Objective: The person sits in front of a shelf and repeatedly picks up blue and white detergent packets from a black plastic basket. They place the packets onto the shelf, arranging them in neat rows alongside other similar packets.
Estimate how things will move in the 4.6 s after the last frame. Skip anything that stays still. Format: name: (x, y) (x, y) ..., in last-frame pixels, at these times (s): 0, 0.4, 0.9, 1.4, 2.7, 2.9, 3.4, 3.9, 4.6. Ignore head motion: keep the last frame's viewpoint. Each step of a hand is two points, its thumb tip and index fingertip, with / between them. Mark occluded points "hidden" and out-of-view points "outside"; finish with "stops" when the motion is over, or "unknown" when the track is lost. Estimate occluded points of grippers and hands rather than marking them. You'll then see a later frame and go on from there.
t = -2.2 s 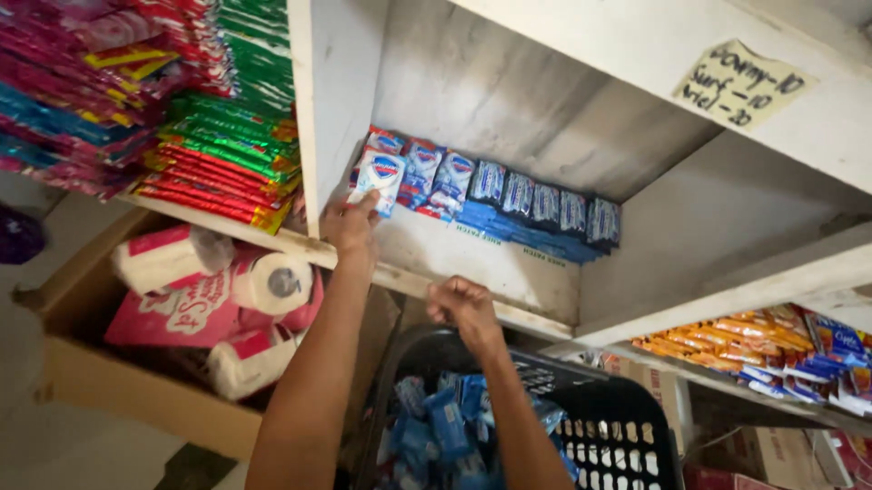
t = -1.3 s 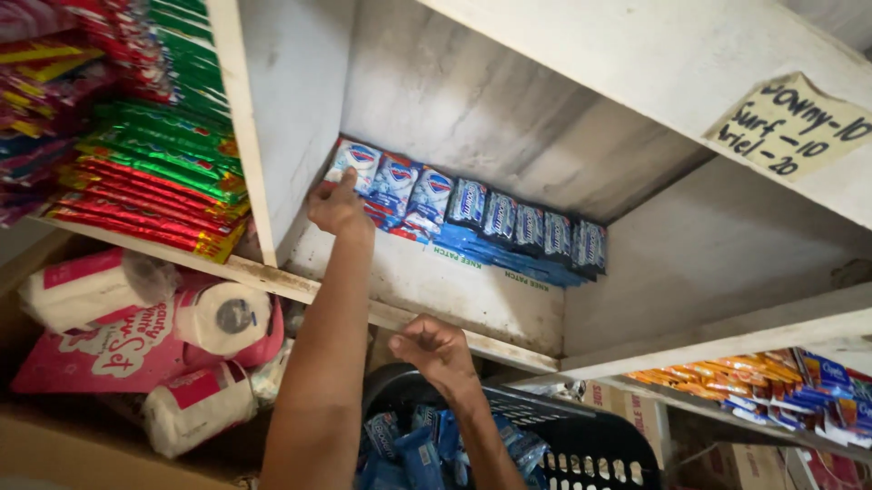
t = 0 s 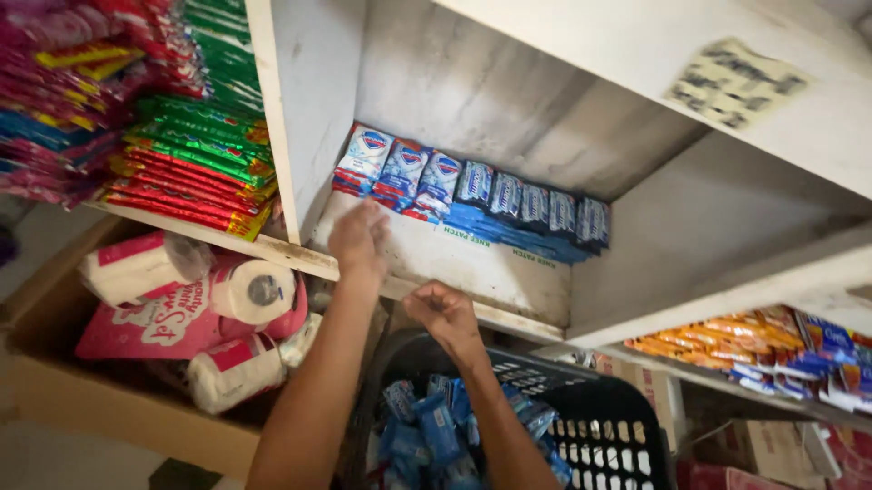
light blue Bioderm packet: hidden hidden hidden (493, 394) (497, 399) (509, 385) (499, 382) (514, 385) (520, 385)
left hand: (368, 202)/(369, 202) (404, 302)/(402, 298) (436, 354)/(449, 364) (447, 353)/(446, 346) (466, 355)/(466, 351) (469, 359)/(465, 349) (473, 368)/(468, 361) (497, 381)/(488, 350) (496, 403)/(497, 383)
right hand: (409, 302)/(410, 302) (430, 302)/(418, 306) (520, 397)/(515, 396) (510, 398)/(516, 386) (487, 423)/(507, 396) (499, 407)/(524, 380) (504, 405)/(528, 380) (537, 391)/(539, 373) (551, 387)/(549, 382)

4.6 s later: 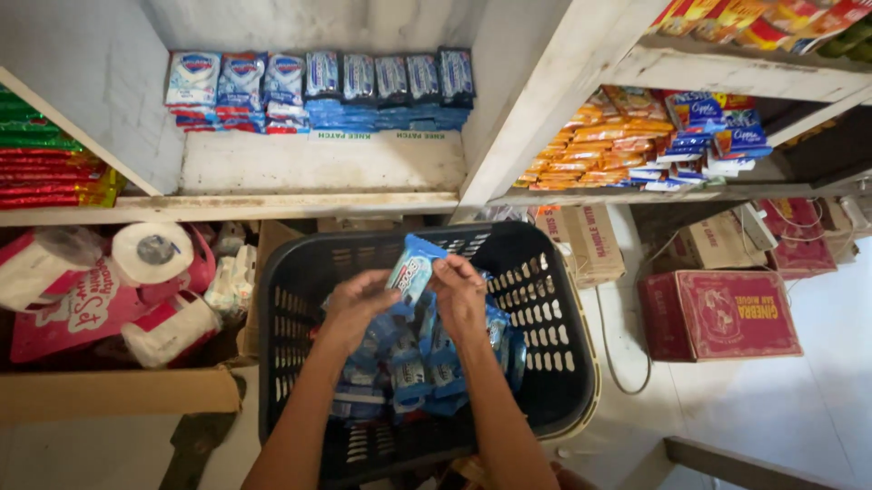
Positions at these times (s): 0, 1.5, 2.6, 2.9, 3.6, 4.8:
light blue Bioderm packet: (413, 271) (397, 128) (419, 75) stops
left hand: (397, 295)/(399, 277) (393, 148)/(391, 137) (406, 98)/(411, 78) (440, 108)/(428, 74) (444, 112)/(437, 83) (372, 277)/(364, 259)
right hand: (444, 264)/(442, 260) (420, 205)/(420, 187) (410, 223)/(411, 211) (410, 222)/(413, 211) (410, 221)/(412, 211) (424, 259)/(421, 249)

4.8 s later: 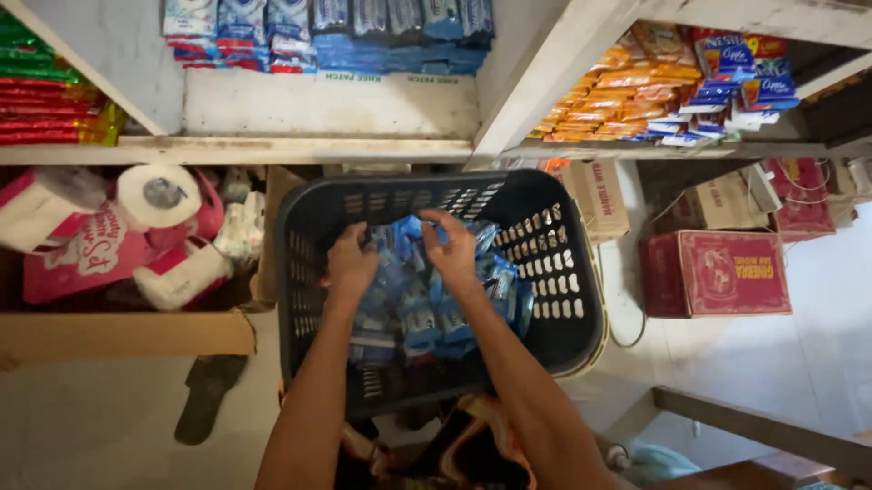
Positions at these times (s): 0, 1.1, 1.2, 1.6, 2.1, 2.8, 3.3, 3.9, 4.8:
light blue Bioderm packet: hidden (378, 247) (376, 248) (396, 237) (404, 256) (404, 245) (413, 247) (420, 249) (392, 223)
left hand: (372, 244)/(363, 225) (370, 268)/(367, 263) (380, 266)/(377, 260) (393, 258)/(372, 238) (401, 271)/(397, 245) (393, 267)/(394, 244) (399, 270)/(401, 248) (413, 275)/(414, 255) (397, 259)/(391, 234)
right hand: (426, 225)/(423, 215) (414, 244)/(414, 237) (417, 241)/(416, 235) (425, 232)/(423, 215) (425, 234)/(424, 239) (427, 235)/(434, 213) (420, 237)/(420, 218) (434, 229)/(429, 228) (411, 256)/(409, 228)

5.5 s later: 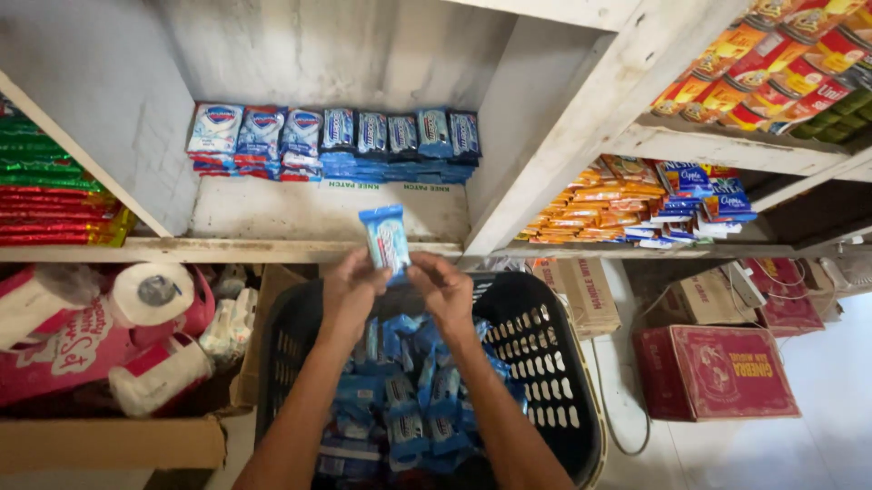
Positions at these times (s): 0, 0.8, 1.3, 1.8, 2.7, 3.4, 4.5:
light blue Bioderm packet: (387, 244) (400, 132) (406, 128) (402, 115) (409, 122) stops
left hand: (387, 271)/(380, 249) (400, 151)/(390, 137) (401, 142)/(397, 142) (442, 155)/(433, 118) (423, 243)/(425, 226) (383, 325)/(382, 302) (399, 324)/(398, 312)
right hand: (411, 273)/(412, 257) (406, 249)/(416, 213) (403, 250)/(411, 213) (402, 248)/(408, 213) (412, 254)/(420, 250) (446, 328)/(447, 319) (447, 336)/(453, 338)

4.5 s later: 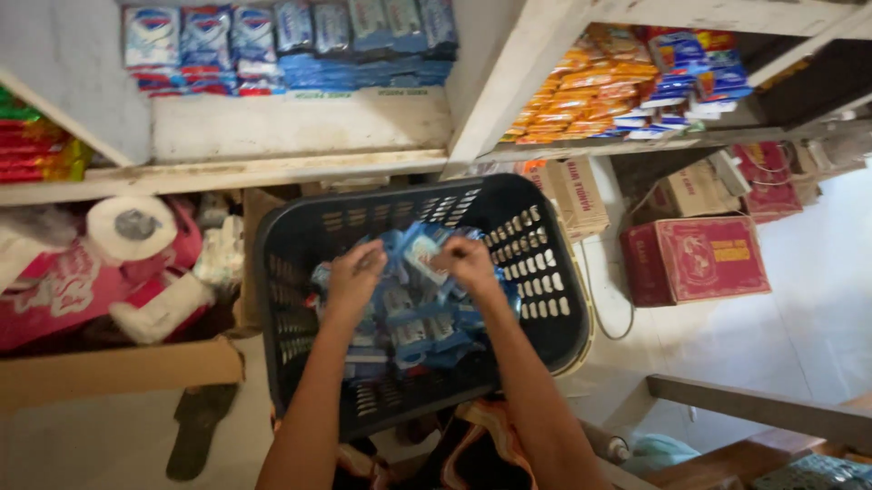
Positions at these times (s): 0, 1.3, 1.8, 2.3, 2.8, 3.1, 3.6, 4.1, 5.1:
light blue Bioderm packet: (426, 259) (384, 252) (380, 247) (407, 264) (409, 265) (411, 267) (405, 257) (383, 237) (372, 232)
left hand: (384, 257)/(382, 246) (388, 261)/(373, 238) (394, 266)/(373, 235) (414, 289)/(402, 252) (411, 287)/(407, 263) (410, 287)/(407, 263) (401, 277)/(398, 258) (387, 270)/(381, 244) (382, 272)/(371, 236)
right hand: (434, 265)/(440, 266) (420, 261)/(417, 253) (418, 258)/(418, 259) (422, 247)/(417, 241) (430, 238)/(422, 241) (436, 232)/(431, 246) (422, 242)/(420, 238) (403, 267)/(412, 228) (410, 233)/(404, 223)

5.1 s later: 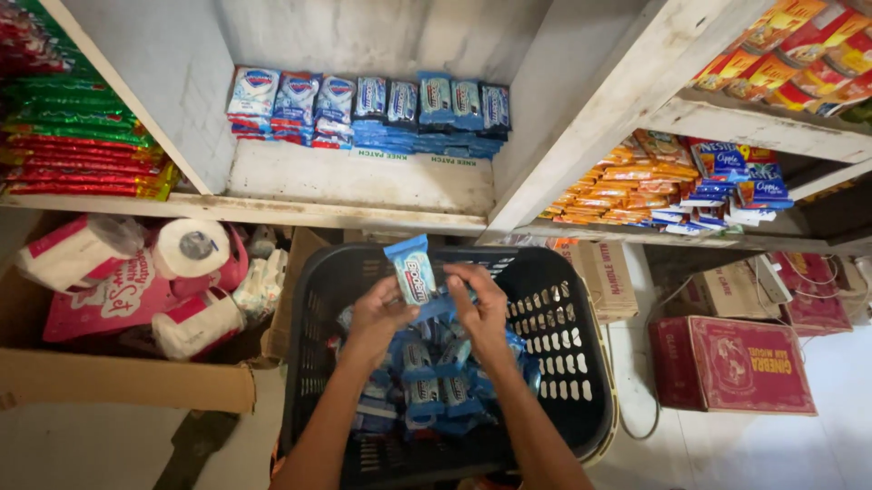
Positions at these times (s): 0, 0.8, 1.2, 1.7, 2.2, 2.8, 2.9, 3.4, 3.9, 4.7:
light blue Bioderm packet: (414, 274) (369, 168) (382, 106) (399, 106) (397, 100) (401, 100) (401, 100) (401, 100) hidden hidden
left hand: (417, 311)/(412, 277) (368, 184)/(349, 159) (380, 113)/(370, 103) (384, 109)/(387, 99) (386, 109)/(395, 87) (419, 196)/(426, 177) (416, 239)/(418, 225) (376, 294)/(371, 273) (383, 293)/(376, 271) (376, 283)/(379, 281)
right hand: (451, 279)/(447, 269) (410, 230)/(414, 236) (410, 241)/(416, 241) (407, 240)/(414, 241) (405, 242)/(412, 242) (418, 240)/(416, 237) (425, 240)/(424, 238) (479, 290)/(473, 292) (436, 325)/(429, 317) (436, 318)/(435, 296)

